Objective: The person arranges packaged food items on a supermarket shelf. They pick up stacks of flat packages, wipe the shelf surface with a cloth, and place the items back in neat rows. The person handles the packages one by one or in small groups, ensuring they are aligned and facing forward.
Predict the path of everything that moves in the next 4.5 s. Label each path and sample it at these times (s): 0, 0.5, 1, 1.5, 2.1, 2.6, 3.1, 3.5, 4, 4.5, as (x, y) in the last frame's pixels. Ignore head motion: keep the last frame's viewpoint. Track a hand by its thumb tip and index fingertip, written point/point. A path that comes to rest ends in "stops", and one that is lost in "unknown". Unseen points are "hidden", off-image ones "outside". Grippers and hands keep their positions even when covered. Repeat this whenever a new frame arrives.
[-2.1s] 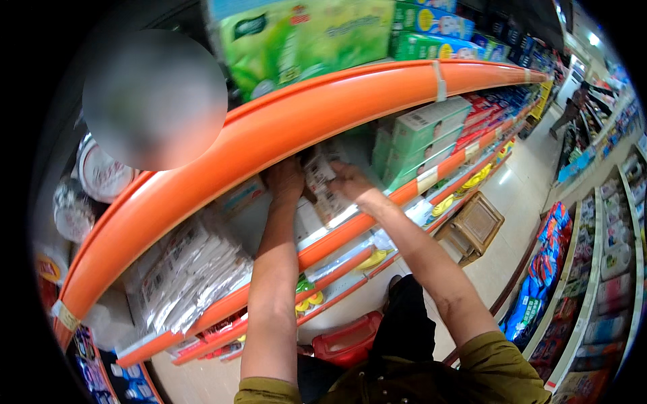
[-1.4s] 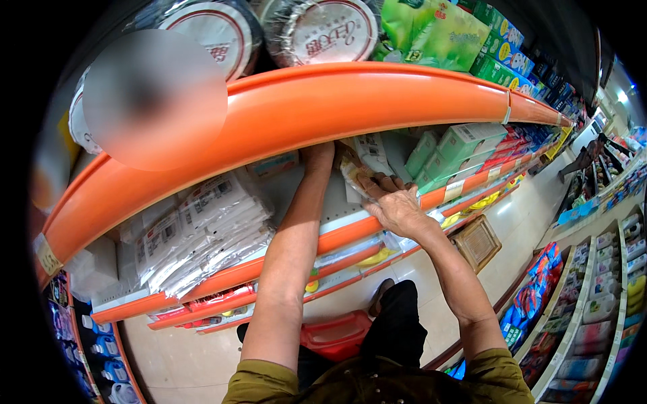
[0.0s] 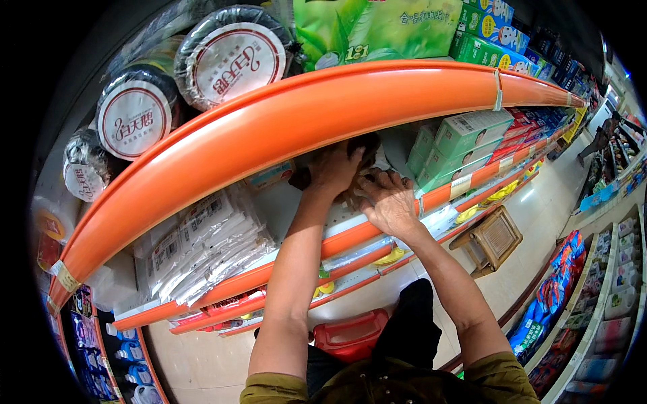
brown cloth: (349, 157) (365, 174) (372, 189) (372, 182) (365, 291) (382, 287) (384, 272) (350, 265) (358, 259) (352, 163)
long yellow and white tissue pack: (360, 188) (361, 205) (360, 209) (357, 195) (364, 179) (346, 190) (300, 168) (202, 196) (183, 203) (183, 203)
left hand: (360, 149)/(345, 140) (359, 148)/(363, 137) (342, 158)/(340, 155) (339, 168)/(340, 153) (395, 217)/(400, 173) (378, 247)/(386, 206) (225, 182)/(226, 164) (142, 233)/(138, 214) (132, 260)/(118, 247) (364, 222)/(358, 204)
right hand: (365, 202)/(364, 185) (379, 198)/(386, 193) (349, 200)/(361, 177) (352, 194)/(364, 178) (375, 296)/(377, 298) (385, 286)/(387, 287) (397, 258)/(382, 258) (345, 246)/(338, 232) (362, 233)/(349, 228) (348, 184)/(346, 164)

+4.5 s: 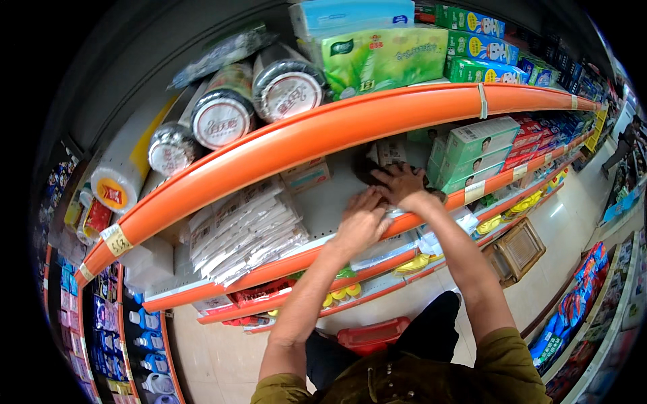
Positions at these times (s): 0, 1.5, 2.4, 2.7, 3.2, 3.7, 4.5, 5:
brown cloth: (382, 172) (378, 151) (392, 159) (389, 159) (403, 158) (400, 151) (397, 149) (374, 204)
long yellow and white tissue pack: (392, 162) (392, 162) (392, 162) (378, 186) (363, 161) (365, 182) (367, 211) (376, 207)
left hand: (390, 220)/(385, 205) (404, 230)/(390, 195) (382, 208)/(368, 199) (356, 208)/(367, 187) (329, 167)/(334, 159) (322, 205)/(329, 197) (337, 224)/(345, 225) (350, 230)/(351, 227)
right hand: (378, 189)/(377, 172) (374, 146)/(375, 134) (395, 147)/(392, 147) (392, 152)/(391, 148) (398, 145)/(394, 145) (400, 143)/(395, 143) (392, 141)/(395, 134) (346, 209)/(342, 199)

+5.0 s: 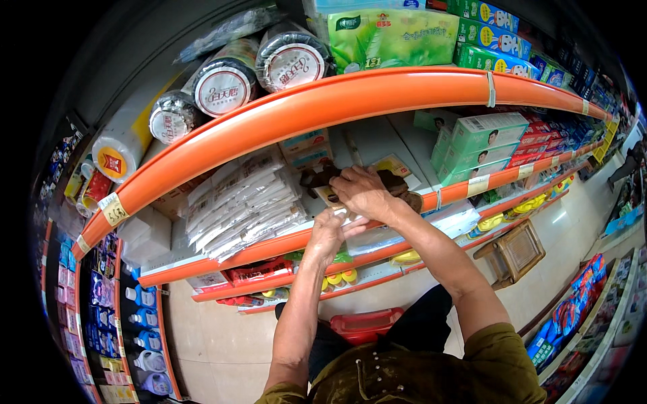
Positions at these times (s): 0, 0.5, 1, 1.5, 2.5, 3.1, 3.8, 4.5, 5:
brown cloth: (369, 186) (382, 149) (380, 148) (417, 164) (399, 152) stops
long yellow and white tissue pack: (370, 188) (358, 190) (337, 216) (329, 233) (323, 286) (341, 299) (342, 311) (299, 276) (237, 182)
thin packet of wooden sticks: (354, 149) (354, 149) (354, 149) (354, 149) hidden (336, 175) (355, 281) (343, 253) (313, 147)
left hand: (345, 213)/(345, 210) (345, 216)/(344, 213) (321, 246)/(328, 227) (317, 278)/(322, 258) (320, 304)/(325, 290) (340, 312)/(347, 300) (339, 322)/(347, 313) (285, 298)/(296, 274) (183, 210)/(184, 229)
right hand: (341, 192)/(338, 181) (383, 147)/(385, 144) (386, 143)/(388, 138) (403, 116)/(405, 111) (343, 180)/(347, 173) (386, 166)/(385, 167) (401, 283)/(397, 285) (381, 272)/(371, 268) (277, 156)/(285, 151)

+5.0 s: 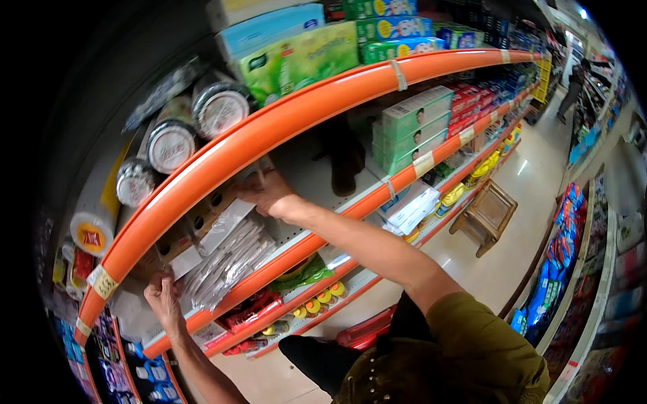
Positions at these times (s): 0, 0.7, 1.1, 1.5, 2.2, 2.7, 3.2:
thin packet of wooden sticks: (261, 177) (233, 189) (260, 211) (309, 269) (476, 222) hidden hidden
left hand: (165, 268)/(171, 286) (154, 281)/(159, 277) (165, 297)/(155, 289) (320, 256)/(332, 258) (378, 195)/(374, 195) (363, 208)/(362, 198) (368, 215)/(367, 201)
right hand: (235, 195)/(241, 190) (226, 202)/(231, 202) (281, 229)/(282, 223) (359, 283)/(362, 281) (485, 239)/(480, 241) (463, 159)/(461, 158) (455, 159)/(458, 154)

